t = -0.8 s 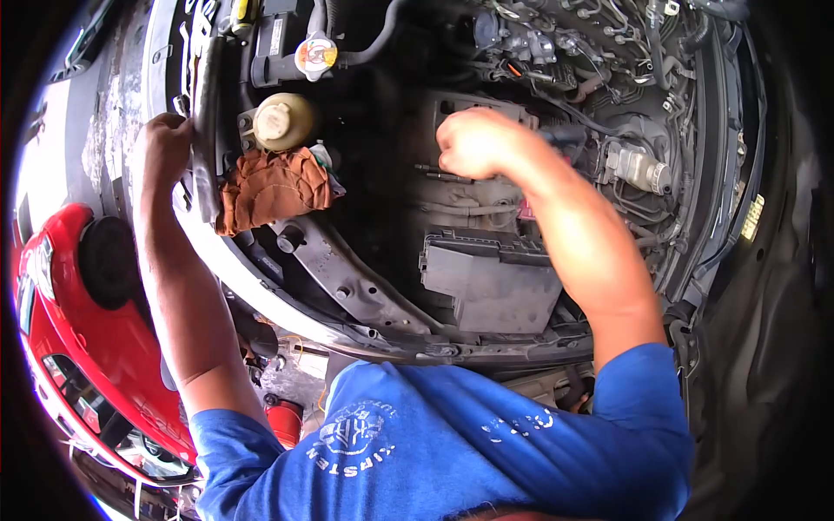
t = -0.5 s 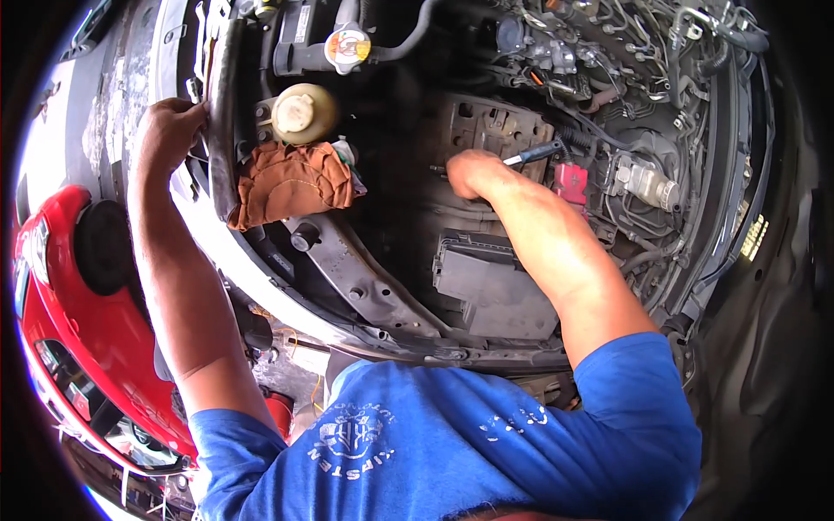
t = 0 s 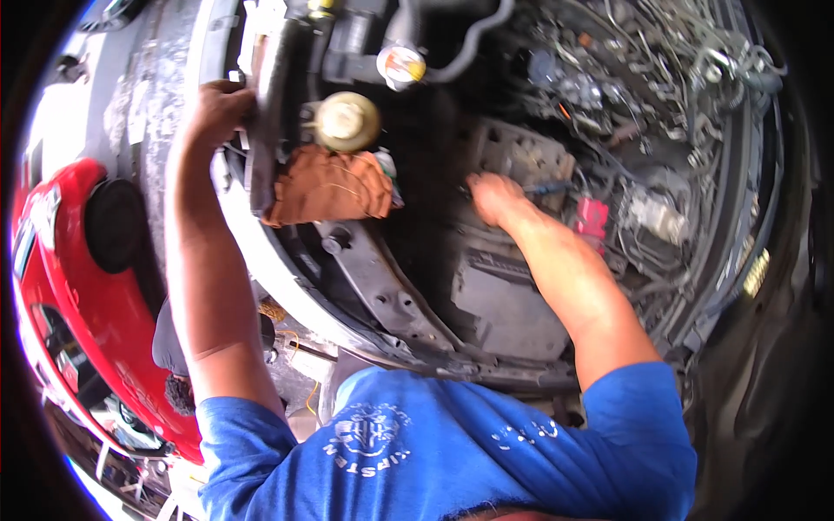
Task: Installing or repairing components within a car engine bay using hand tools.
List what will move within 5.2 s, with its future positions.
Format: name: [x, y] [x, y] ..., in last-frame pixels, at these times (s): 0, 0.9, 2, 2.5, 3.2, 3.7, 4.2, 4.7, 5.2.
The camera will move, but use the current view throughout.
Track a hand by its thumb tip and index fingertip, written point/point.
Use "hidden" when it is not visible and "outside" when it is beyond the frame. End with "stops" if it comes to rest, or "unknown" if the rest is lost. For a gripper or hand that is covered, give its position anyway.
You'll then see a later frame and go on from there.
ratchet wrench with blue-black handle: [537, 189] [537, 179] [492, 220] [559, 244] [610, 171] [621, 152] [630, 126] hidden hidden
metal socket extension bar: hidden hidden [417, 216] [490, 154] [597, 122] [592, 112] [605, 100] hidden hidden
left hand: [256, 89]/[252, 90] [246, 110]/[236, 103] [445, 230]/[457, 209] [545, 167]/[578, 114] [627, 129]/[629, 121] [608, 165]/[623, 146] [615, 140]/[623, 112] [676, 136]/[672, 126] [672, 134]/[672, 139]
right hand: [484, 195]/[477, 186] [467, 189]/[469, 177] [498, 171]/[483, 200] [583, 126]/[563, 150] [585, 133]/[591, 128] [599, 128]/[600, 127] [613, 112]/[616, 110] [618, 106]/[613, 103] [624, 113]/[623, 111]

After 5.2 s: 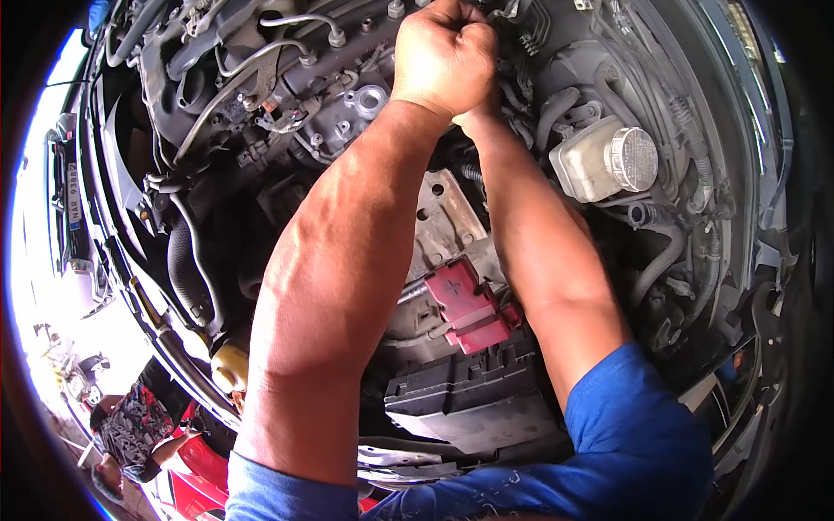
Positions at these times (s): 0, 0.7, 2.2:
left hand: [477, 27]/[488, 33] [423, 86]/[417, 87] [283, 130]/[301, 108]
right hand: [440, 61]/[437, 61] [446, 95]/[455, 85] [321, 157]/[332, 144]

